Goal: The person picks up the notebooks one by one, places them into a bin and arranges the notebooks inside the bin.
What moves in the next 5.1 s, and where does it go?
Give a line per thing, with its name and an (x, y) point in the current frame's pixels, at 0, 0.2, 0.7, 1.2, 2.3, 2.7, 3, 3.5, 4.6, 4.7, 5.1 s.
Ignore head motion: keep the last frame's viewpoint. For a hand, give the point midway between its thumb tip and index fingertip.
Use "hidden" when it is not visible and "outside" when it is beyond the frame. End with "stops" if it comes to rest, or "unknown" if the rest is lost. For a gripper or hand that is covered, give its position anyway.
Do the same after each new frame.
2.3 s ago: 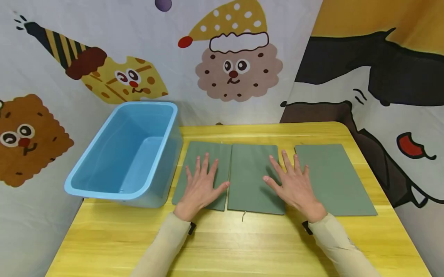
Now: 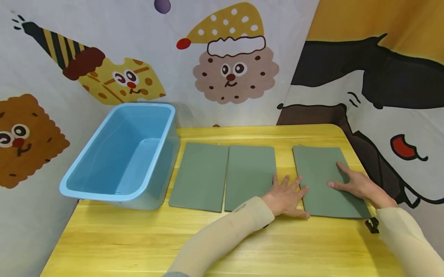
green notebook: (329, 181) (330, 182) (333, 182) (333, 181) (292, 174) (281, 171) (271, 169) (257, 169) (203, 155) (196, 153) (164, 146)
left hand: (312, 204) (311, 204) (313, 202) (291, 184) (204, 162) (159, 151) (107, 149) (72, 154) unknown
right hand: (339, 173) (339, 173) (347, 172) (354, 169) (323, 161) (311, 158) (302, 156) (287, 155) (235, 139) (228, 136) (196, 129)

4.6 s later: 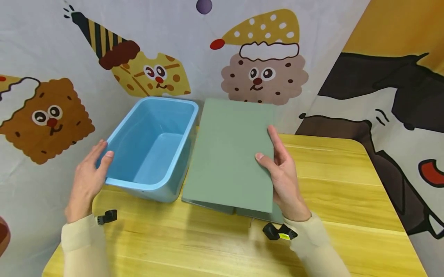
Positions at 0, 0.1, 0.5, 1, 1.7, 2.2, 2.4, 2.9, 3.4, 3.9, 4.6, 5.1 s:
green notebook: (233, 152) (227, 149) (196, 139) (173, 138) (159, 137) (153, 142) (151, 143) (161, 160) stops
green notebook: (264, 215) (264, 215) (264, 215) (264, 215) (264, 215) (264, 215) (264, 215) (264, 215) (264, 215) (264, 215) (271, 185) (278, 177)
right hand: (265, 140) (258, 136) (228, 127) (199, 123) (176, 122) (161, 129) (157, 132) (170, 129) (229, 145) (269, 168) (281, 181) (288, 171)

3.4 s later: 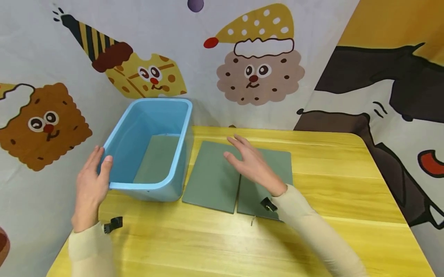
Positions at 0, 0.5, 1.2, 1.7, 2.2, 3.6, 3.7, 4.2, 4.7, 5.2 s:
green notebook: (265, 185) (265, 185) (269, 183) (276, 175) stops
right hand: (226, 145) (267, 166) (280, 178) (286, 167) (288, 165) (300, 165) (300, 164) (302, 162) (304, 162) (305, 159)

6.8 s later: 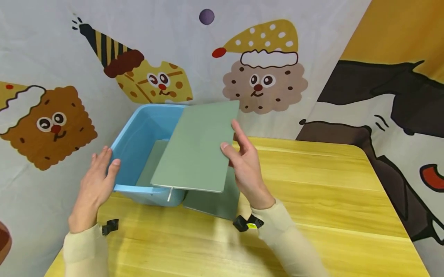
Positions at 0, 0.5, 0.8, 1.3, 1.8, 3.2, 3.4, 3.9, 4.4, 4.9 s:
green notebook: (198, 146) (171, 146) (163, 148) (166, 147) (164, 160) stops
green notebook: (217, 200) (217, 200) (217, 200) (217, 200) (217, 200) (217, 200) (224, 174) (216, 176) stops
right hand: (229, 131) (194, 130) (183, 131) (170, 138) (183, 147) (240, 180) (235, 180) (238, 169) (233, 172) (225, 179)

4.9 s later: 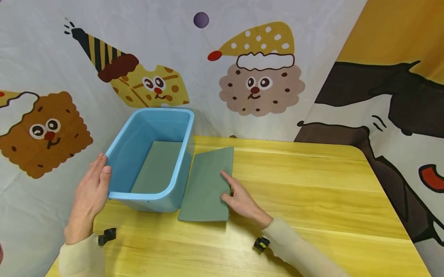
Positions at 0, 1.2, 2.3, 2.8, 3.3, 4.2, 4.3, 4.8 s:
green notebook: (209, 185) (231, 179) (230, 168) (212, 156) (196, 146) (161, 149) (159, 149) (154, 154)
right hand: (222, 183) (251, 175) (260, 164) (244, 152) (223, 140) (178, 139) (175, 140) (166, 143)

